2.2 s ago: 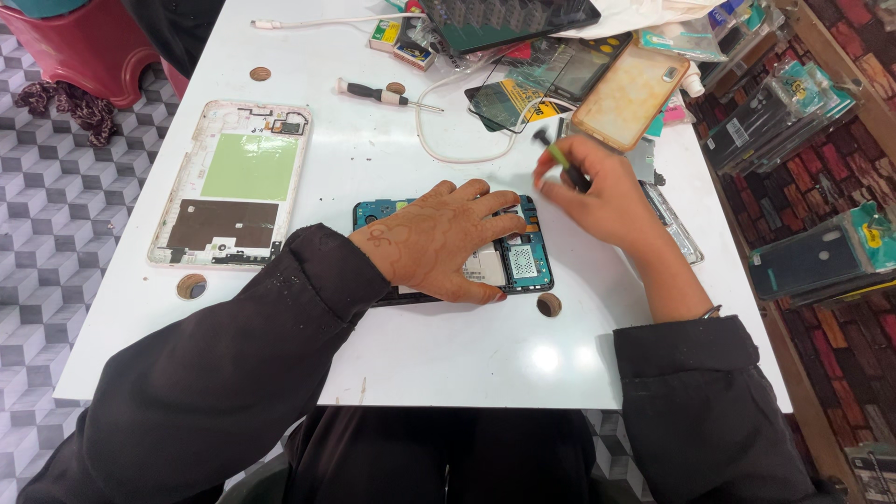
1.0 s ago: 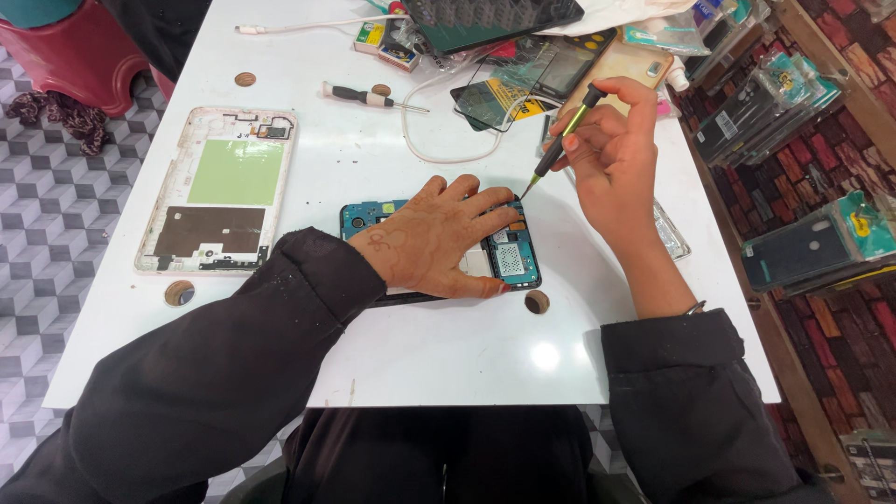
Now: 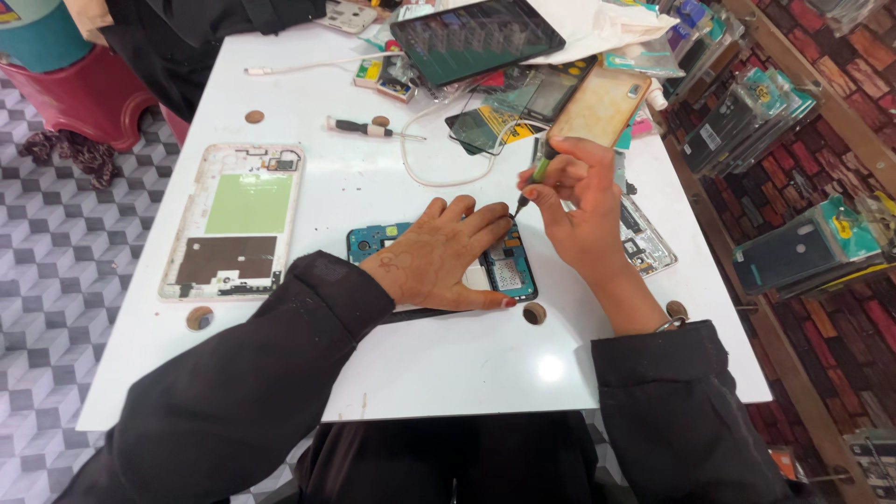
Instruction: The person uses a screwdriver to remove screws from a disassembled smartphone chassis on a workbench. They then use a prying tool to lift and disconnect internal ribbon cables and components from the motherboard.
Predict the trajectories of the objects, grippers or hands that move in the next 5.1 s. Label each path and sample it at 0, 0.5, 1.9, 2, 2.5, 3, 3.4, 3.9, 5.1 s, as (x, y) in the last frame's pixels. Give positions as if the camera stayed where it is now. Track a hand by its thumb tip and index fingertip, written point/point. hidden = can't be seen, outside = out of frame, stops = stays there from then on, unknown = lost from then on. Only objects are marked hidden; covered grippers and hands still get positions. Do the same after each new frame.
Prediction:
left hand: (506, 307)/(502, 226) (504, 308)/(499, 227) (507, 320)/(503, 234) (508, 320)/(504, 233) (509, 308)/(503, 233) (346, 184)/(353, 180) (338, 188)/(352, 189) (357, 184)/(364, 186) (500, 258)/(503, 247)

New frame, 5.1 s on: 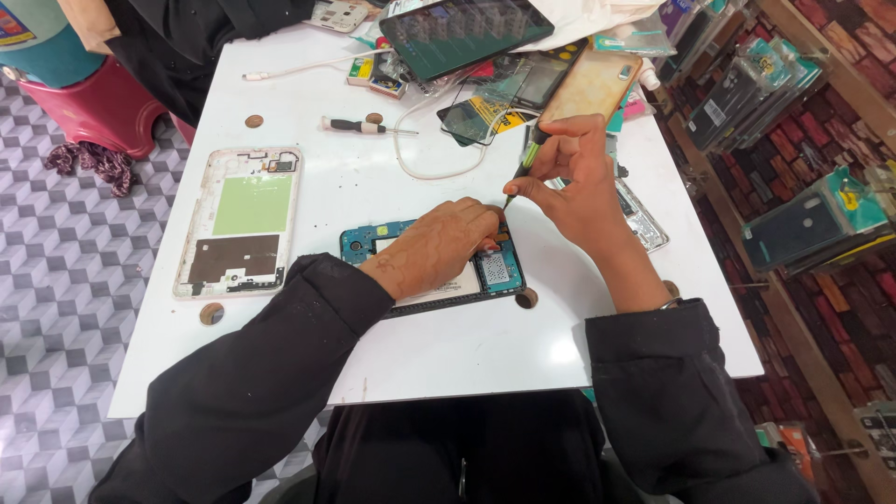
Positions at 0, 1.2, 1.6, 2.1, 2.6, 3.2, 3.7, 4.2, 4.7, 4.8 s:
green and black screwdriver: (524, 168) (508, 203) (515, 209) (500, 236) (517, 208) (517, 215) stops
left hand: (491, 246)/(494, 235) (471, 204)/(479, 208) (474, 214)/(477, 215) (466, 212)/(476, 215) (490, 261)/(488, 226) stops
right hand: (504, 184)/(546, 128) (478, 213)/(486, 198) (488, 216)/(489, 208) (483, 206)/(480, 199) (524, 205)/(508, 195) (521, 218)/(507, 210) stops

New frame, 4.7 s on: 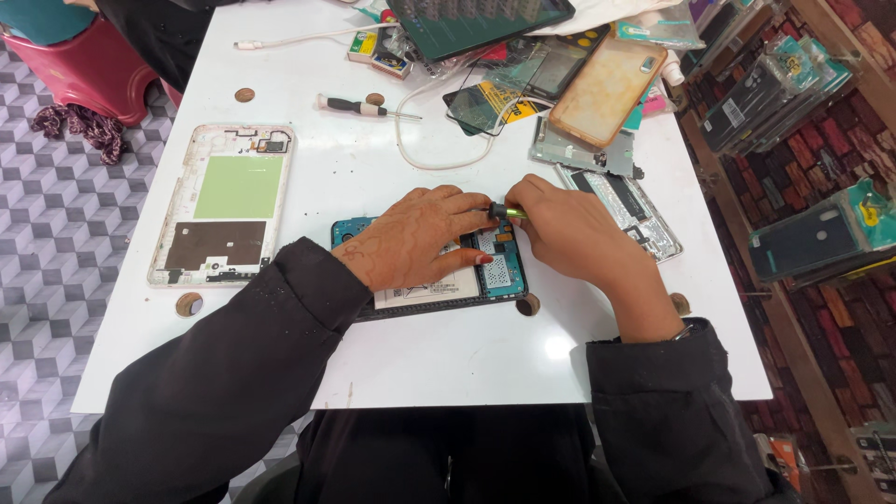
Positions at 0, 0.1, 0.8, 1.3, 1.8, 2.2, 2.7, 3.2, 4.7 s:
left hand: (484, 264)/(493, 227) (483, 264)/(491, 230) (481, 264)/(491, 228) (482, 263)/(494, 226) (482, 264)/(494, 226) (482, 264)/(492, 229) (479, 262)/(491, 229) (423, 145)/(437, 115) (393, 129)/(435, 107)
right hand: (523, 221)/(513, 207) (523, 222)/(513, 207) (515, 219)/(509, 205) (517, 222)/(506, 206) (515, 214)/(511, 197) (520, 222)/(502, 198) (509, 210)/(512, 194) (521, 211)/(513, 192) (513, 211)/(516, 198)

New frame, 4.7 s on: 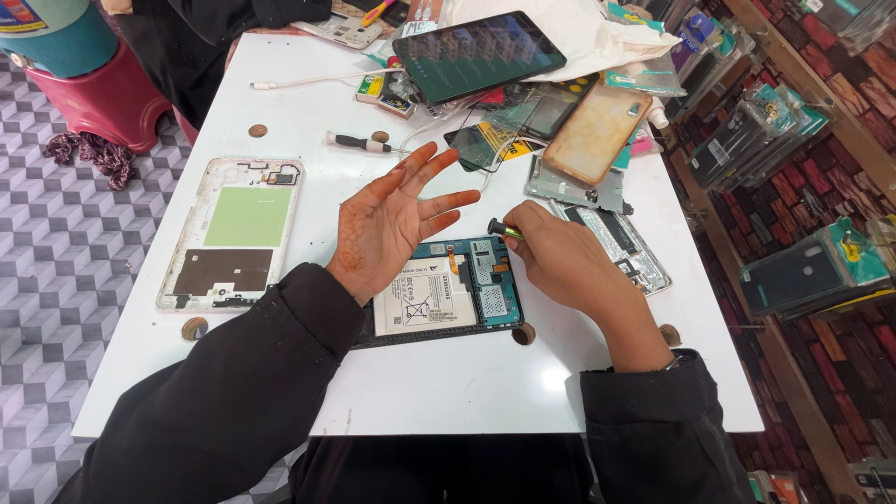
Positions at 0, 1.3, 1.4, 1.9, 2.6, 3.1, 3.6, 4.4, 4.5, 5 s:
left hand: (398, 165)/(437, 144) (388, 166)/(435, 144) (391, 163)/(443, 146) (412, 187)/(462, 161) (491, 268)/(492, 234) (489, 273)/(493, 230) (470, 247)/(472, 228) (476, 281)/(479, 255) stops

